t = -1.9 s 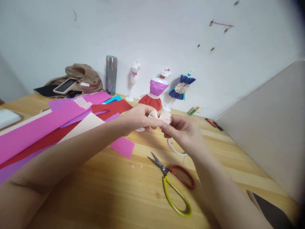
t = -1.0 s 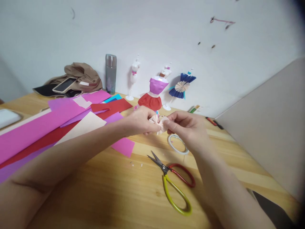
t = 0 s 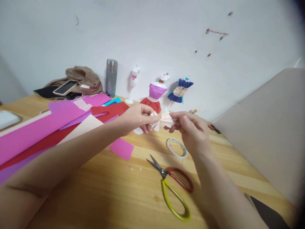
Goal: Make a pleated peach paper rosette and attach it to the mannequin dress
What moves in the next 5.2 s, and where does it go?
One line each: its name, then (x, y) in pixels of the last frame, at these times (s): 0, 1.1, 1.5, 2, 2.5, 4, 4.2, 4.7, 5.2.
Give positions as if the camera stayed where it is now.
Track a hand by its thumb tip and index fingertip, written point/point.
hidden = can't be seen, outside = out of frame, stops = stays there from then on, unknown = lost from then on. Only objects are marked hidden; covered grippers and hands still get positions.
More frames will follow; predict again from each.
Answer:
pleated peach paper rosette: (161, 120) (157, 120) (158, 121) (159, 120) (159, 121) (162, 123) (159, 123) (157, 130) (157, 129)
left hand: (161, 119)/(158, 125) (159, 115)/(156, 120) (164, 125)/(159, 123) (162, 124)/(157, 122) (162, 123)/(156, 121) (165, 129)/(165, 126) (166, 123)/(163, 124) (160, 133)/(161, 135) (159, 132)/(158, 134)
right hand: (174, 116)/(167, 117) (157, 124)/(162, 126) (160, 123)/(166, 127) (161, 122)/(164, 123) (159, 124)/(164, 127) (168, 117)/(171, 115) (166, 116)/(169, 118) (164, 125)/(167, 129) (159, 127)/(167, 132)

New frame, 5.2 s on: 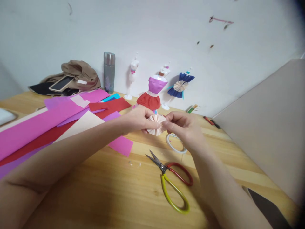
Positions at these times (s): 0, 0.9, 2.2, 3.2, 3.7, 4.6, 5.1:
pleated peach paper rosette: (156, 125) (161, 118) (159, 119) (165, 120) (161, 116) (163, 117) (163, 119)
left hand: (158, 127)/(157, 129) (161, 125)/(164, 117) (160, 123)/(157, 124) (167, 113)/(161, 125) (164, 113)/(157, 114) (159, 119)/(157, 119) (158, 122)/(155, 121)
right hand: (159, 123)/(166, 127) (163, 115)/(168, 121) (159, 117)/(163, 120) (169, 116)/(170, 117) (162, 114)/(164, 120) (160, 120)/(161, 120) (159, 126)/(160, 122)

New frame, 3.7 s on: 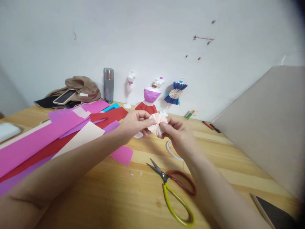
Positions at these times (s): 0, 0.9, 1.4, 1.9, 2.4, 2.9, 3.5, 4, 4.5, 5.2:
pleated peach paper rosette: (157, 124) (160, 126) (159, 127) (158, 128) (160, 126) (159, 128) (156, 133) (154, 133) (159, 125) (158, 125)
left hand: (160, 121)/(153, 123) (156, 127)/(154, 127) (155, 129)/(152, 129) (155, 126)/(152, 124) (156, 124)/(157, 113) (146, 116)/(153, 120) (150, 127)/(148, 127) (146, 122)/(151, 121) (155, 134)/(150, 135) (160, 125)/(152, 130)
right hand: (157, 123)/(160, 127) (156, 128)/(158, 128) (155, 134)/(157, 130) (155, 134)/(155, 129) (159, 129)/(157, 129) (157, 130)/(156, 131) (153, 135)/(153, 136) (151, 137)/(151, 136) (152, 130)/(154, 128) (152, 129)/(153, 124)

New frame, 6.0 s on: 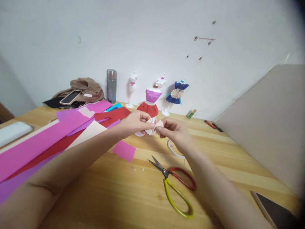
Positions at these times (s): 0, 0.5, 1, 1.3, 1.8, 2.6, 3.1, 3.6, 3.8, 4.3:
pleated peach paper rosette: (154, 126) (153, 127) (152, 132) (153, 125) (151, 126) (154, 124) (154, 120) (152, 127) (154, 124) (153, 124)
left hand: (157, 127)/(153, 127) (157, 130)/(153, 129) (157, 136)/(150, 137) (156, 126)/(153, 126) (155, 127)/(152, 129) (155, 123)/(153, 126) (162, 126)/(158, 121) (152, 134)/(151, 132) (153, 133)/(156, 127) (154, 121)/(152, 123)
right hand: (154, 128)/(158, 130) (154, 128)/(158, 128) (154, 134)/(154, 124) (153, 126)/(158, 126) (152, 125)/(156, 129) (153, 124)/(157, 127) (156, 122)/(160, 125) (153, 128)/(157, 131) (156, 124)/(159, 128) (152, 127)/(155, 125)

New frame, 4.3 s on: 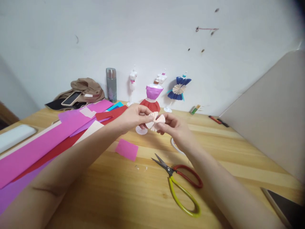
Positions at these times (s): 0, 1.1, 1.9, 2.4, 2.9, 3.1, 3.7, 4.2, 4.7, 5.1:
pleated peach paper rosette: (155, 122) (156, 126) (157, 123) (161, 119) (160, 119) (159, 119) (157, 118) (154, 115) stops
left hand: (155, 119)/(153, 120) (159, 120)/(155, 120) (157, 120)/(153, 121) (155, 117)/(159, 117) (158, 124)/(161, 113) (159, 120)/(160, 112) (159, 118)/(155, 120) (155, 113)/(153, 115) (157, 114)/(155, 116) (160, 116)/(156, 116)
right hand: (154, 124)/(156, 123) (156, 124)/(158, 124) (160, 121)/(160, 121) (168, 112)/(159, 118) (161, 121)/(162, 117) (160, 123)/(161, 119) (164, 120)/(166, 121) (166, 119)/(168, 121) (164, 121)/(162, 120) (161, 123)/(160, 122)

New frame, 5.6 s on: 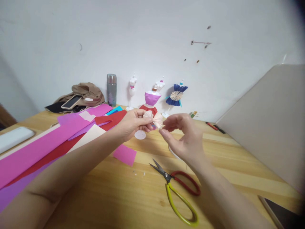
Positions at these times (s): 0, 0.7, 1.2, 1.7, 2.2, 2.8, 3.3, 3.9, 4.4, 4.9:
pleated peach paper rosette: (154, 120) (155, 123) (157, 126) (154, 128) (154, 124) (156, 121) (157, 128) (159, 135) (156, 123) (154, 121)
left hand: (155, 118)/(153, 120) (160, 124)/(152, 127) (161, 128)/(155, 129) (161, 130)/(152, 132) (158, 125)/(151, 127) (161, 126)/(155, 131) (160, 133)/(155, 138) (156, 142)/(147, 145) (155, 129)/(152, 133) (160, 122)/(157, 128)
right hand: (160, 128)/(165, 125) (162, 128)/(162, 130) (155, 132)/(157, 121) (160, 131)/(162, 136) (165, 134)/(161, 129) (164, 127)/(165, 134) (159, 135)/(159, 113) (164, 138)/(154, 126) (161, 127)/(159, 120) (179, 178)/(170, 175)

